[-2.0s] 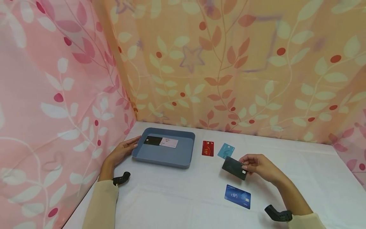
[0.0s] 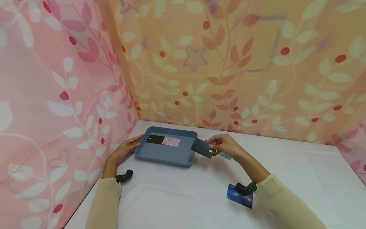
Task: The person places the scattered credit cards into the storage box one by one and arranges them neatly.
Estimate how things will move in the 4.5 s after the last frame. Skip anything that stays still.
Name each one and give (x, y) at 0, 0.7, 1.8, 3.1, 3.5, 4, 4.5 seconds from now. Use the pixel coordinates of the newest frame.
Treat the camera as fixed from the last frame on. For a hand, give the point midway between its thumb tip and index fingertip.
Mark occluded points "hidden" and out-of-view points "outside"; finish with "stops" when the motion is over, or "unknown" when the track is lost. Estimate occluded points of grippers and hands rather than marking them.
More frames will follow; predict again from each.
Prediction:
dark green-black credit card: (202, 148) (192, 142) (182, 138) (177, 141) stops
right hand: (208, 145) (197, 138) (188, 136) (182, 137) (181, 137) (180, 138) (183, 139)

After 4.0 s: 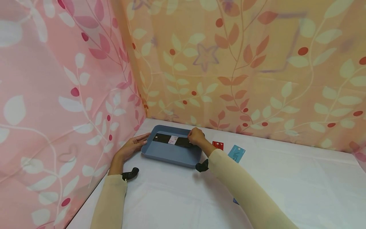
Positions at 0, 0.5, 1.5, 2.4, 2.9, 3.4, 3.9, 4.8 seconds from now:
right hand: (188, 138) (190, 140) (191, 139) (191, 138) (200, 146) (214, 156) (232, 168) (251, 202)

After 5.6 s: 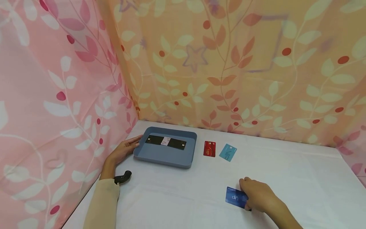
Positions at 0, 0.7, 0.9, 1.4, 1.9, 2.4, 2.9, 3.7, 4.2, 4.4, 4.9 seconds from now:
dark blue VIP card: (237, 198) (238, 197) (238, 198) (239, 198) (240, 199) (240, 198) (230, 194) (220, 182) (209, 176) (205, 174) (197, 166)
right hand: (244, 203) (244, 203) (244, 203) (245, 201) (245, 197) (243, 193) (237, 189) (227, 176) (217, 170) (214, 168) (206, 160)

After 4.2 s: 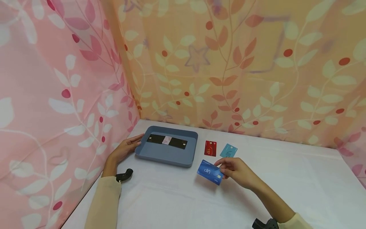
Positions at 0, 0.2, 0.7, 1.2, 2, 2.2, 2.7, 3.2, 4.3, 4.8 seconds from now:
dark blue VIP card: (210, 172) (207, 170) (200, 163) (190, 157) (173, 149) (171, 147) (164, 145) (158, 149) (153, 150) (150, 148)
right hand: (218, 169) (214, 167) (207, 159) (196, 153) (179, 145) (177, 144) (169, 143) (163, 145) (158, 148) (155, 146)

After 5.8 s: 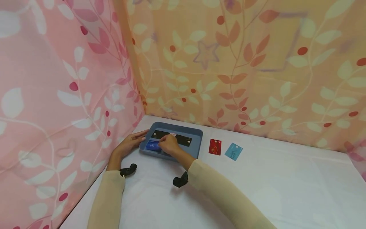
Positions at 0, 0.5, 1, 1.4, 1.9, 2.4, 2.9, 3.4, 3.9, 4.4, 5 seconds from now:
right hand: (157, 144) (156, 145) (158, 145) (162, 149) (175, 156) (194, 154) (207, 149) (219, 143) (230, 144) (233, 148) (232, 150)

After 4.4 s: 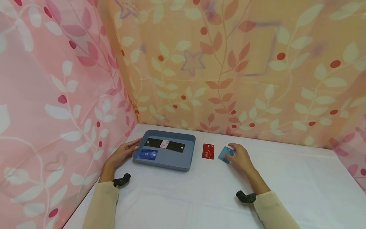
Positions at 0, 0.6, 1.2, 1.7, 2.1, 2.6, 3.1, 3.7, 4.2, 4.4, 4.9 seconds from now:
light blue credit card: (226, 155) (225, 154) (227, 156) (227, 156) (227, 156) (229, 158) (233, 162) (234, 162) (227, 152) (223, 150) (217, 149)
right hand: (226, 150) (225, 153) (226, 155) (227, 154) (226, 153) (229, 153) (234, 152) (238, 153) (234, 148) (231, 147) (226, 146)

